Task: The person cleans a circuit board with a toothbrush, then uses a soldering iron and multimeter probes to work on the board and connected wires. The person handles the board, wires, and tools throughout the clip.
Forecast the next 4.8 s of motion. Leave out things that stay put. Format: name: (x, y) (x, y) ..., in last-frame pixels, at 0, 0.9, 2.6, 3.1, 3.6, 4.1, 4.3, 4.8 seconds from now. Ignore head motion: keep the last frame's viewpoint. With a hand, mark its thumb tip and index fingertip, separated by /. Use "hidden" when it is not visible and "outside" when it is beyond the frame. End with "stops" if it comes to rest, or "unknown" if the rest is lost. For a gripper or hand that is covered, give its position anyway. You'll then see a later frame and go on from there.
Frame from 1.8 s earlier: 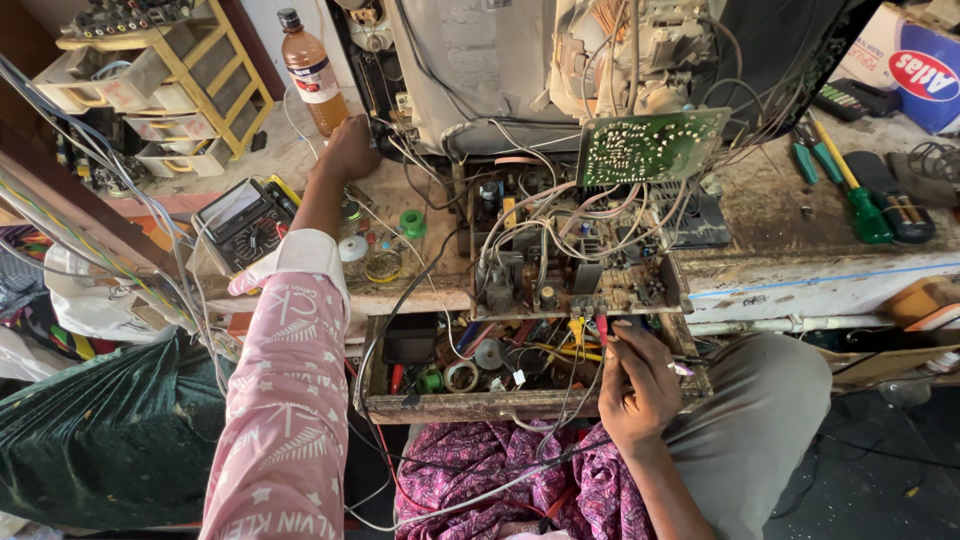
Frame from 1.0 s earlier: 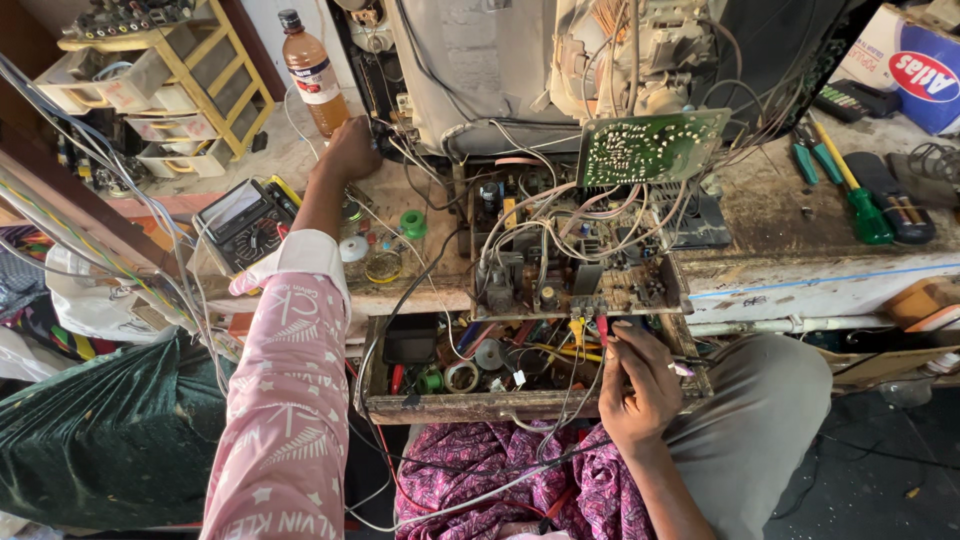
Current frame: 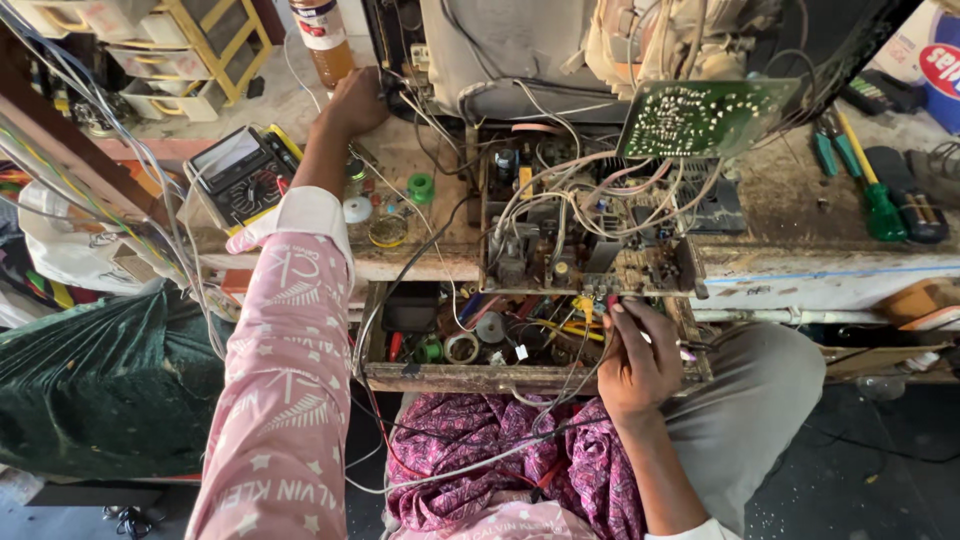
pink and white toothbrush: (686, 353) (684, 353) (679, 357) (677, 352) (661, 345) (663, 346) stops
red RCA plug with cable: (612, 305) (609, 305) (608, 316) (601, 309) (599, 311) (593, 308) stops
right hand: (607, 313)/(616, 307) (608, 311)/(616, 301) (608, 317)/(612, 321) (600, 312)/(605, 316) (596, 309)/(601, 315) (586, 310)/(594, 307) (589, 316)/(597, 307) (595, 329)/(602, 320)

